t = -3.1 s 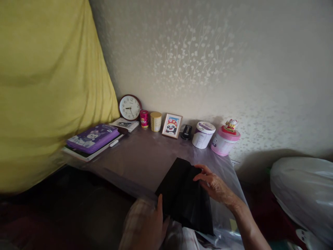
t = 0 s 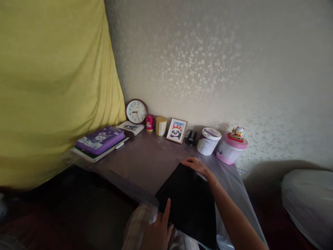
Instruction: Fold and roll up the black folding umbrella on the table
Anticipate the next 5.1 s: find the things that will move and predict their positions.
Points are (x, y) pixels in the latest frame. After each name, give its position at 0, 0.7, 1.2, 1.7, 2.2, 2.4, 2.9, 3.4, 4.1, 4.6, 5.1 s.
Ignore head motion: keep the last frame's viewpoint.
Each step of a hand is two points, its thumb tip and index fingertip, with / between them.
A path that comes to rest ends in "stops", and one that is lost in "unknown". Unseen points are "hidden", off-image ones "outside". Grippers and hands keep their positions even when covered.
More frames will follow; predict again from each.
left hand: (167, 225)/(169, 201) (167, 224)/(175, 205) (166, 224)/(168, 202) (166, 223)/(167, 201) (166, 223)/(167, 202) (166, 222)/(168, 201) (167, 223)/(168, 202) (166, 224)/(167, 202) (165, 222)/(163, 205) (165, 226)/(167, 200) (163, 228)/(168, 203)
right hand: (183, 163)/(183, 166) (179, 164)/(180, 166) (179, 177)/(177, 177) (196, 161)/(194, 163) (214, 191)/(210, 194) (211, 194)/(209, 199) (209, 191)/(209, 201) (189, 174)/(191, 181) (179, 177)/(177, 177) (177, 180)/(173, 179) (182, 190)/(178, 188)

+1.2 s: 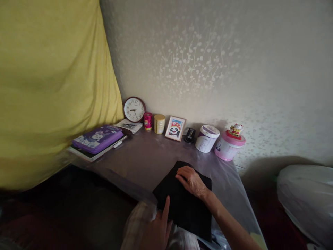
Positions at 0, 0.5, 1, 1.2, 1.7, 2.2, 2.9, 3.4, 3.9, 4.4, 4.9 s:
right hand: (178, 174)/(176, 175) (195, 159)/(193, 160) (213, 188)/(209, 191) (210, 191)/(208, 195) (208, 188)/(208, 197) (189, 171)/(190, 178) (179, 174)/(176, 174) (177, 178)/(173, 177) (181, 187)/(177, 185) (183, 168)/(179, 165) (183, 165)/(179, 164)

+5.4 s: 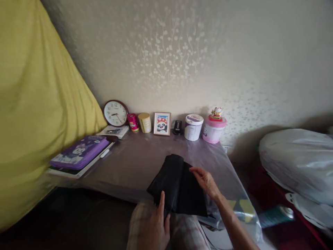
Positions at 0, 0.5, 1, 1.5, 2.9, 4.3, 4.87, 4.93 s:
right hand: (194, 171)/(190, 170) (188, 185)/(181, 185) (204, 180)/(202, 178) (199, 178)/(198, 179) (170, 171)/(167, 166) (169, 170)/(165, 169) (171, 174)/(165, 172) (170, 172)/(165, 169)

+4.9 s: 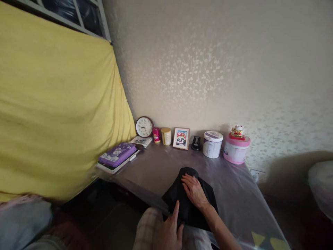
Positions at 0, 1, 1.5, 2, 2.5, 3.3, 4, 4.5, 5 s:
black folding umbrella: (188, 197) (187, 198) (187, 198) (187, 198) (188, 194) (187, 188) (185, 188) (182, 187) (181, 188)
left hand: (179, 226)/(177, 202) (180, 225)/(177, 201) (179, 224)/(176, 202) (177, 223)/(175, 201) (175, 213)/(174, 194) (174, 207)/(175, 192) (173, 207)/(173, 192) (173, 208)/(173, 192) (173, 208)/(172, 195)
right hand: (185, 183)/(180, 180) (185, 172)/(182, 171) (188, 175)/(185, 173) (197, 169)/(195, 169) (210, 180)/(209, 183) (205, 180)/(207, 179) (203, 184)/(203, 183) (186, 171)/(188, 169) (181, 174)/(182, 170)

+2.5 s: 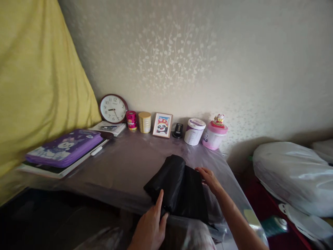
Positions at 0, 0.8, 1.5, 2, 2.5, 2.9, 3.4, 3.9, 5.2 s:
black folding umbrella: (176, 186) (174, 181) (173, 181) (170, 181) stops
left hand: (163, 212)/(161, 190) (162, 206)/(160, 187) (161, 206)/(159, 187) stops
right hand: (197, 168)/(194, 171) (194, 170)/(194, 167) (193, 175)/(191, 172) (175, 163)/(175, 160) (169, 166)/(169, 161) (169, 169)/(166, 165) (184, 160)/(183, 160) (184, 157)/(184, 160) (176, 157)/(173, 154)

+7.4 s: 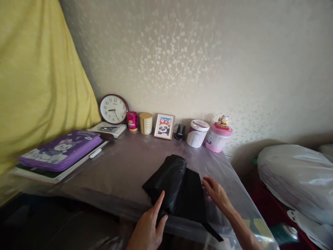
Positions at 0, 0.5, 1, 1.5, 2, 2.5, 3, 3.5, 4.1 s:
left hand: (162, 215)/(163, 192) (163, 214)/(163, 192) (162, 214)/(162, 192) (162, 216)/(162, 192) (162, 215)/(162, 196) (161, 215)/(154, 191) (162, 216)/(162, 193) stops
right hand: (203, 180)/(202, 179) (196, 174)/(195, 179) (192, 168)/(190, 174) (180, 162)/(180, 161) (175, 169)/(175, 164) (166, 191)/(164, 181) (170, 184)/(165, 181) (183, 159)/(178, 157) (195, 169)/(192, 167)

